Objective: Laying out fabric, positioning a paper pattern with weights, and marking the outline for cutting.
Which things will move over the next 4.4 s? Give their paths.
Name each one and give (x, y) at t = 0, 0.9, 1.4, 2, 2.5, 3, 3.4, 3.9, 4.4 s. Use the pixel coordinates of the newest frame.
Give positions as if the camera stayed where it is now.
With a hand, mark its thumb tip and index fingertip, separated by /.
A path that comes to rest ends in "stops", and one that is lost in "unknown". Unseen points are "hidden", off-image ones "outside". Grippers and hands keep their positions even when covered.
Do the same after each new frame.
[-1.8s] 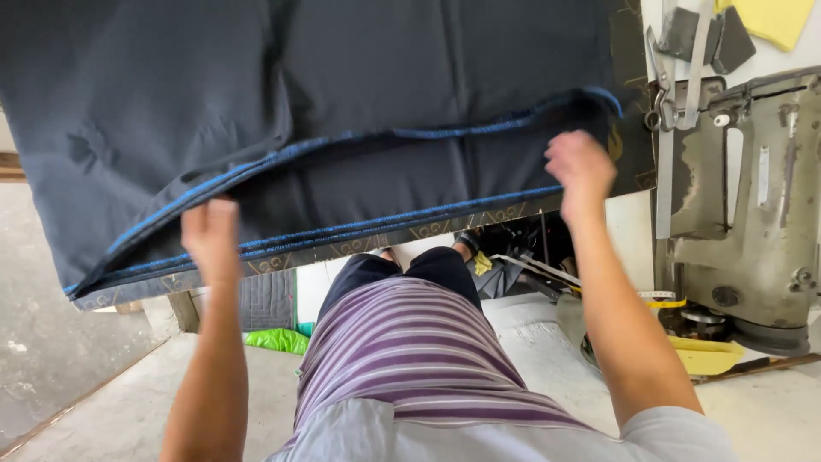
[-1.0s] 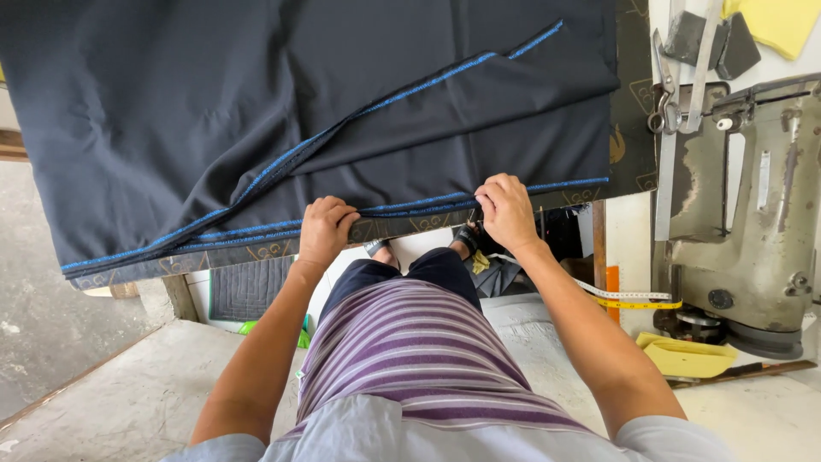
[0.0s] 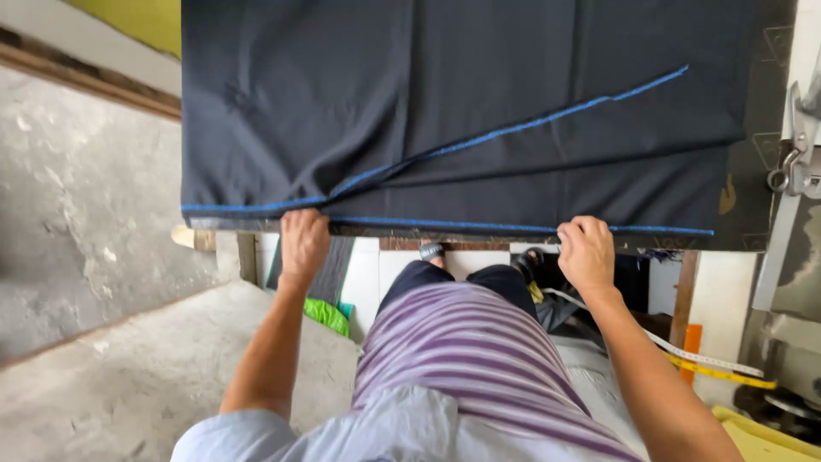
dark navy fabric with blue selvedge: (455, 103) (478, 80) (517, 85) (574, 77) (522, 59) (533, 60) (536, 84) (581, 89) (501, 100)
left hand: (322, 221)/(325, 221) (478, 222)/(488, 208) (639, 236)/(645, 222) (679, 219)/(672, 218) (663, 174)/(665, 162) (657, 220)/(669, 213) (622, 238)/(638, 220) (621, 219)/(627, 211) (605, 229)/(606, 226)
right hand: (561, 231)/(562, 231) (673, 240)/(686, 224) (700, 220)/(709, 224) (735, 210)/(737, 212) (678, 227)/(685, 212) (713, 220)/(687, 219) (701, 225)/(690, 233) (772, 207)/(758, 215) (695, 227)/(701, 242)

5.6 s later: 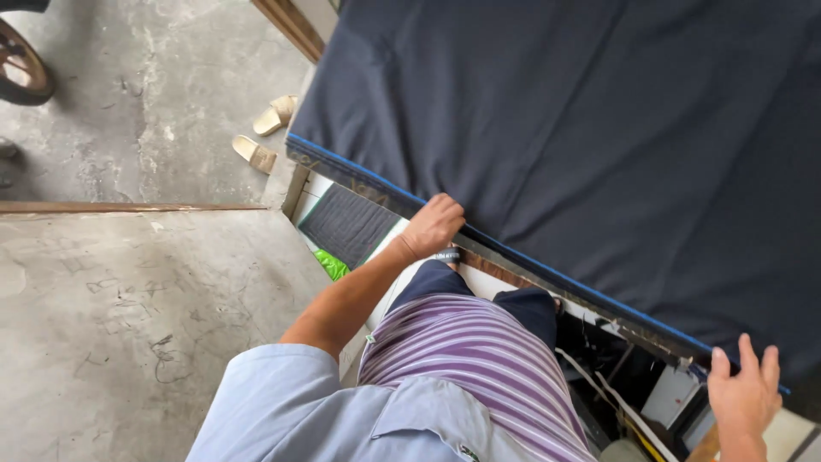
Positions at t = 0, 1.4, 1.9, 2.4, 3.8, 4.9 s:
dark navy fabric with blue selvedge: (564, 141) (544, 110) (554, 118) (563, 124) (556, 150) (631, 127)
left hand: (463, 221)/(452, 228) (266, 121)/(268, 118) (311, 149)/(311, 161) (305, 151)/(305, 162) (473, 235)/(473, 228) (562, 251)/(578, 229)
right hand: (717, 352)/(745, 337) (711, 333)/(737, 327) (715, 335)/(744, 333) (720, 348)/(751, 340) (662, 315)/(675, 300) (602, 279)/(624, 259)

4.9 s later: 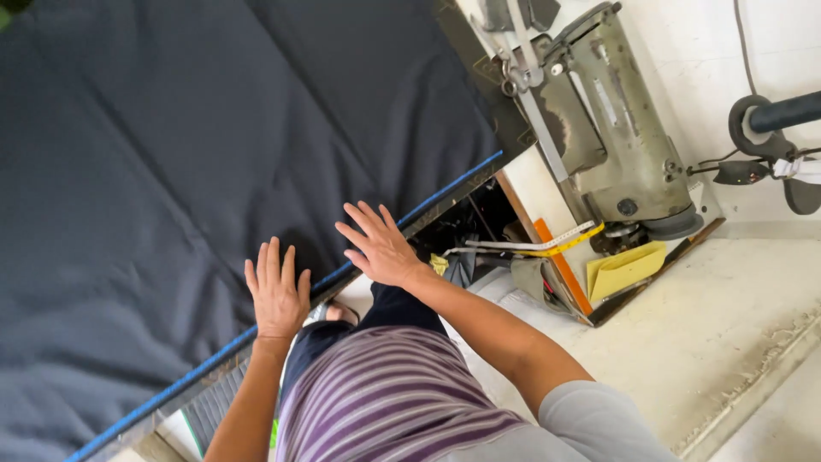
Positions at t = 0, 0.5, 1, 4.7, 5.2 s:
dark navy fabric with blue selvedge: (205, 167) (233, 120) (248, 98) (278, 136) (242, 169)
left hand: (305, 271)/(291, 249) (338, 176)/(315, 148) (354, 12)/outside unknown
right hand: (349, 251)/(337, 226) (472, 145)/(496, 132) (502, 153)/(514, 163) (495, 170)/(498, 149) (633, 64)/(626, 68)

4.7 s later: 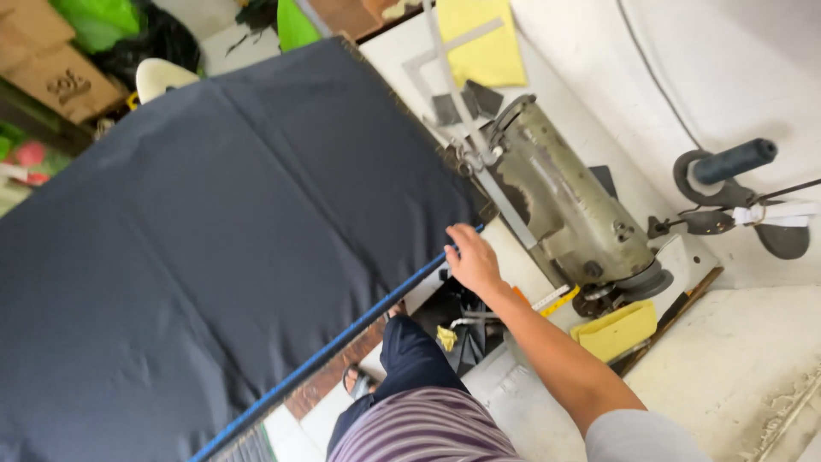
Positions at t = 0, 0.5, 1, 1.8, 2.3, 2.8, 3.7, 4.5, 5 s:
dark navy fabric with blue selvedge: (218, 244) (194, 243) stops
yellow paper trouser pattern: (616, 330) (616, 330) (630, 339) (386, 277) (341, 252) (349, 229) (260, 292) (307, 279) (282, 316)
right hand: (446, 247)/(446, 228) (506, 153)/(505, 156) (608, 335)/(622, 338) (437, 300)/(422, 318) (365, 276)/(371, 261) (418, 201)/(432, 164) (374, 266)/(383, 265) (414, 235)/(426, 237) (444, 217)/(457, 193)

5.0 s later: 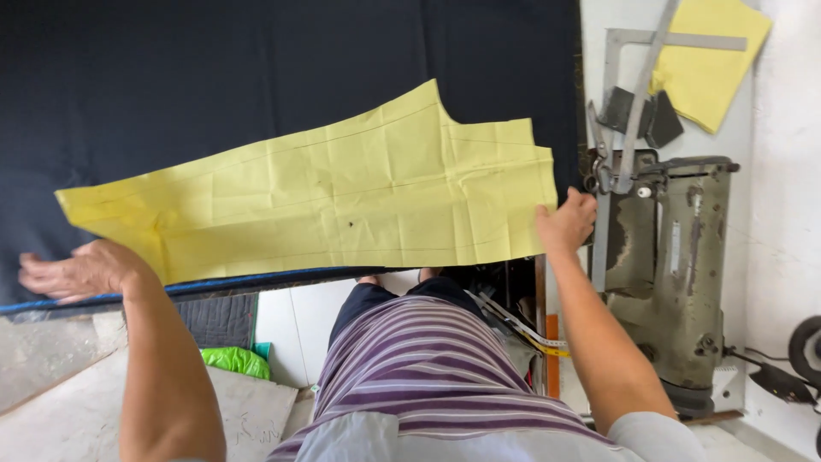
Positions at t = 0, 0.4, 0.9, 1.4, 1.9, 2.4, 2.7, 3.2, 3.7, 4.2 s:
yellow paper trouser pattern: (340, 199) (337, 193) (337, 201) (341, 194) (346, 197) (362, 197) (362, 197) (332, 217) (322, 205) (327, 197)
left hand: (77, 263)/(26, 253) (423, 199)/(413, 176) (173, 226)/(136, 209) (244, 212)/(214, 190) (420, 221)/(411, 189) (272, 198)/(248, 176) (49, 194)/(5, 189) unknown
right hand: (543, 207)/(571, 192) (412, 215)/(414, 186) (411, 215)/(422, 182) (502, 214)/(522, 186) (489, 223)/(500, 192) (479, 201)/(493, 172) (477, 203)/(489, 172) (472, 203)/(490, 174) (468, 204)/(486, 177) (473, 230)/(490, 193)

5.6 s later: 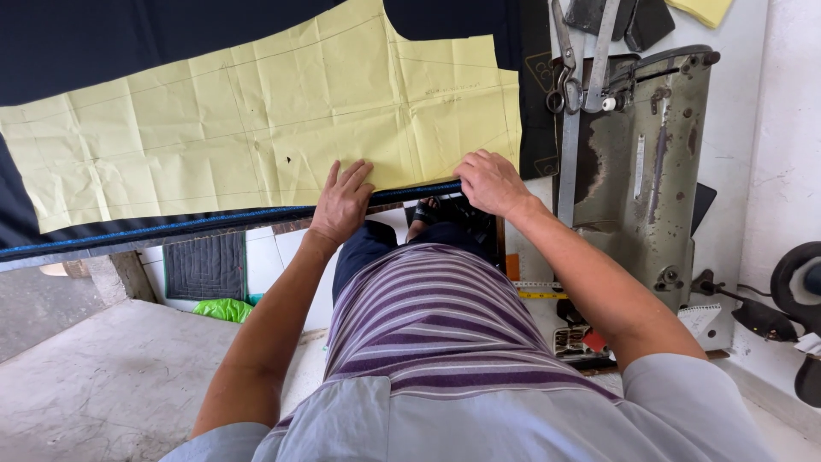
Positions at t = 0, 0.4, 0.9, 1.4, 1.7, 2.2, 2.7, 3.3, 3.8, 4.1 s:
yellow paper trouser pattern: (276, 128) (282, 124) (312, 116) (343, 100) (356, 98) (359, 97) (352, 99) (364, 90) stops
left hand: (372, 191)/(371, 190) (387, 199)/(375, 190) (482, 91)/(487, 63) (495, 100)/(486, 61) (501, 107)/(486, 60) (500, 120)/(490, 73) (489, 125)/(487, 111) (508, 116)/(490, 120) (524, 114)/(493, 124) (516, 129)/(488, 125)
right hand: (459, 179)/(461, 180) (457, 186)/(463, 183) (448, 179)/(463, 169) (508, 154)/(531, 140) (508, 159)/(523, 156) (516, 160)/(528, 159) (521, 157)/(526, 161) (514, 154)/(513, 152) (514, 145)/(517, 146) (509, 159)/(509, 148)

